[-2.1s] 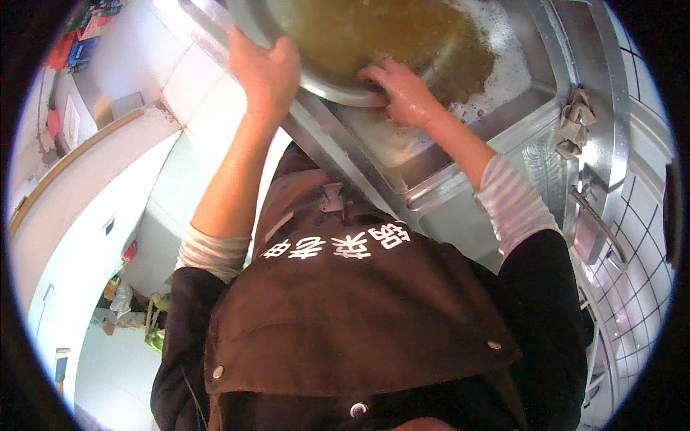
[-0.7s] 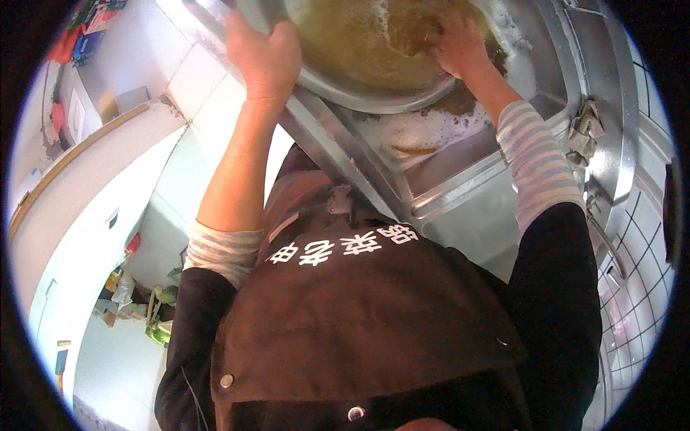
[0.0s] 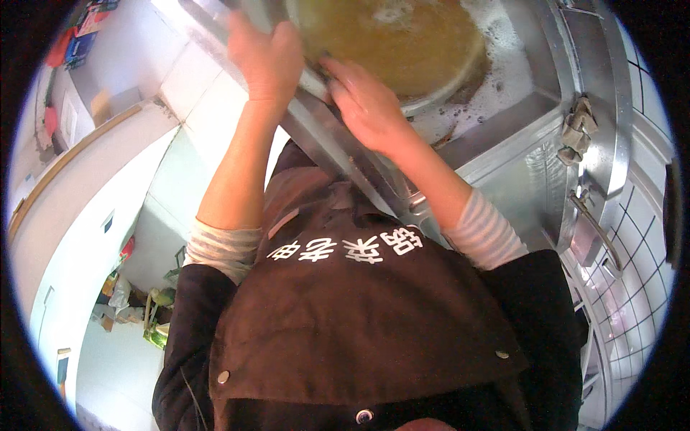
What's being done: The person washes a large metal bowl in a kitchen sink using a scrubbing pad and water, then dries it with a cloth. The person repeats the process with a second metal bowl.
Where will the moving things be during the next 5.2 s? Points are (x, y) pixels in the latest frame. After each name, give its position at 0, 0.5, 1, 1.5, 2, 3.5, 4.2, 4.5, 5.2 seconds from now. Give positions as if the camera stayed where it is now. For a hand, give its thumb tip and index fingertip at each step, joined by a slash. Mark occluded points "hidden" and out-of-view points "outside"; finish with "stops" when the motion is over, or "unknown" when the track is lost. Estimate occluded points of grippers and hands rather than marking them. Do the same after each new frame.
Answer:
large round metal bowl: (377, 39) (375, 35) (379, 22) (368, 28) (372, 32) (358, 36) (355, 22) (363, 30) (372, 25)
dark steel scrubbing pad: (326, 67) (410, 81) (423, 90) (344, 90) (448, 62) (422, 62) (419, 67) (351, 95) (451, 67)
left hand: (281, 23)/(259, 17) (285, 22)/(262, 13) (285, 24)/(266, 15) (285, 31)/(268, 23) (285, 21)/(266, 13) outside (271, 16)/(251, 5) (277, 37)/(260, 27) (282, 27)/(266, 18)
right hand: (334, 87)/(323, 66) (406, 98)/(408, 87) (427, 118)/(416, 93) (356, 117)/(346, 80) (441, 67)/(440, 51) (433, 81)/(413, 59) (425, 77)/(406, 59) (354, 127)/(338, 84) (444, 60)/(444, 39)

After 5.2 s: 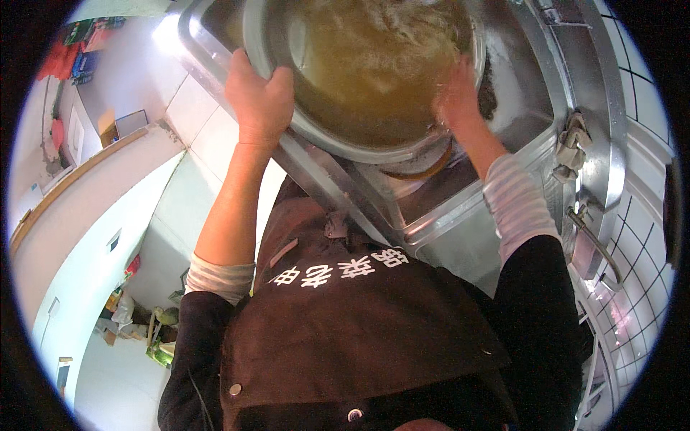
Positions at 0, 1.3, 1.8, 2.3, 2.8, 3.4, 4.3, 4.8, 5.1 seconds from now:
large round metal bowl: (363, 62) (376, 69) (377, 62) (371, 64) (369, 57) (384, 72) (377, 64) (360, 59) (363, 61)
dark steel scrubbing pad: (444, 95) hidden (293, 71) outside outside outside (468, 56) (444, 98) (425, 129)
left hand: (278, 67)/(263, 57) (297, 71)/(277, 57) (311, 107)/(277, 83) (310, 107)/(281, 86) (305, 115)/(278, 92) (321, 119)/(290, 92) (283, 60)/(270, 51) (281, 64)/(273, 57) (302, 92)/(292, 86)
right hand: (437, 88)/(437, 67) (395, 137)/(389, 125) (313, 107)/(288, 83) (295, 18)/(266, 8) outside outside (468, 75)/(482, 44) (424, 125)/(441, 104) (411, 149)/(416, 135)

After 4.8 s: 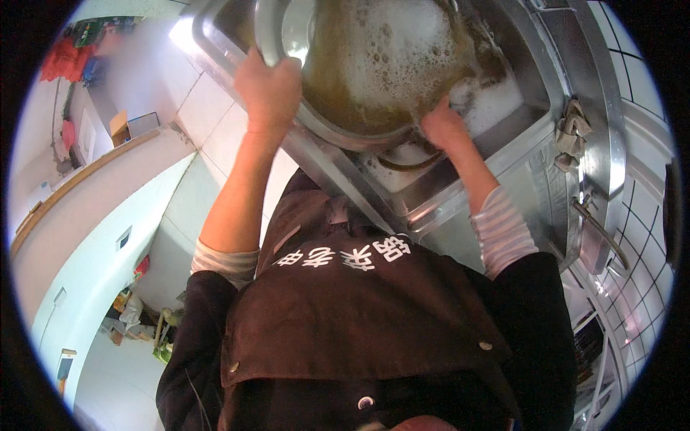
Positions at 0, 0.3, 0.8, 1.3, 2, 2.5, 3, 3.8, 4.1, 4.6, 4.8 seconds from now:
large round metal bowl: (361, 56) (362, 56) (354, 61) (357, 53) (352, 33) (348, 34) (349, 43) (343, 45) (353, 48) (362, 55) (361, 53)
dark steel scrubbing pad: (444, 93) (426, 122) (317, 90) (313, 83) (286, 12) (394, 12) hidden hidden hidden (356, 110) (423, 108)
left hand: (287, 59)/(280, 54) (307, 84)/(298, 80) (289, 72)/(282, 70) (295, 75)/(288, 75) (302, 90)/(298, 97) (305, 92)/(300, 97) (307, 95)/(300, 96) (305, 93)/(295, 99) (306, 91)/(300, 94) stops
right hand: (426, 120)/(443, 100) (413, 141)/(418, 129) (327, 119)/(310, 101) (329, 99)/(314, 95) (286, 19)/(281, 10) (395, 37)/(388, 26) (369, 39)/(370, 26) (386, 27)/(378, 16) (383, 88)/(386, 85) (365, 133)/(359, 125) (423, 118)/(425, 113)

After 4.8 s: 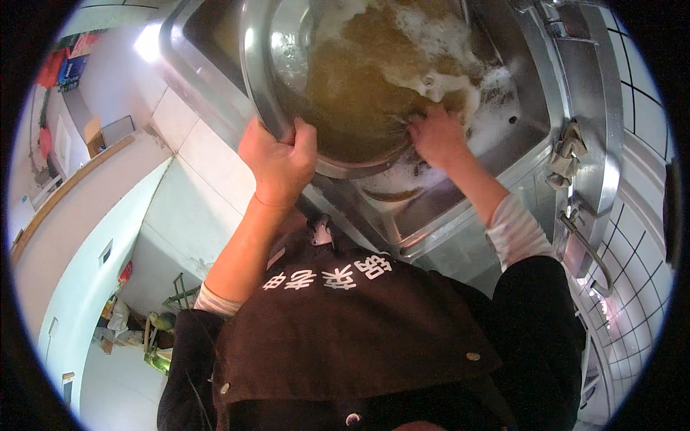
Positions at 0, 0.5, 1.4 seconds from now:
large round metal bowl: (358, 70) (354, 56) (368, 58)
dark steel scrubbing pad: (415, 121) (405, 4) (343, 108)
left hand: (298, 117)/(290, 120) (296, 123)/(286, 135) (304, 114)/(293, 110)
right hand: (415, 132)/(417, 124) (425, 27)/(414, 1) (346, 118)/(349, 102)

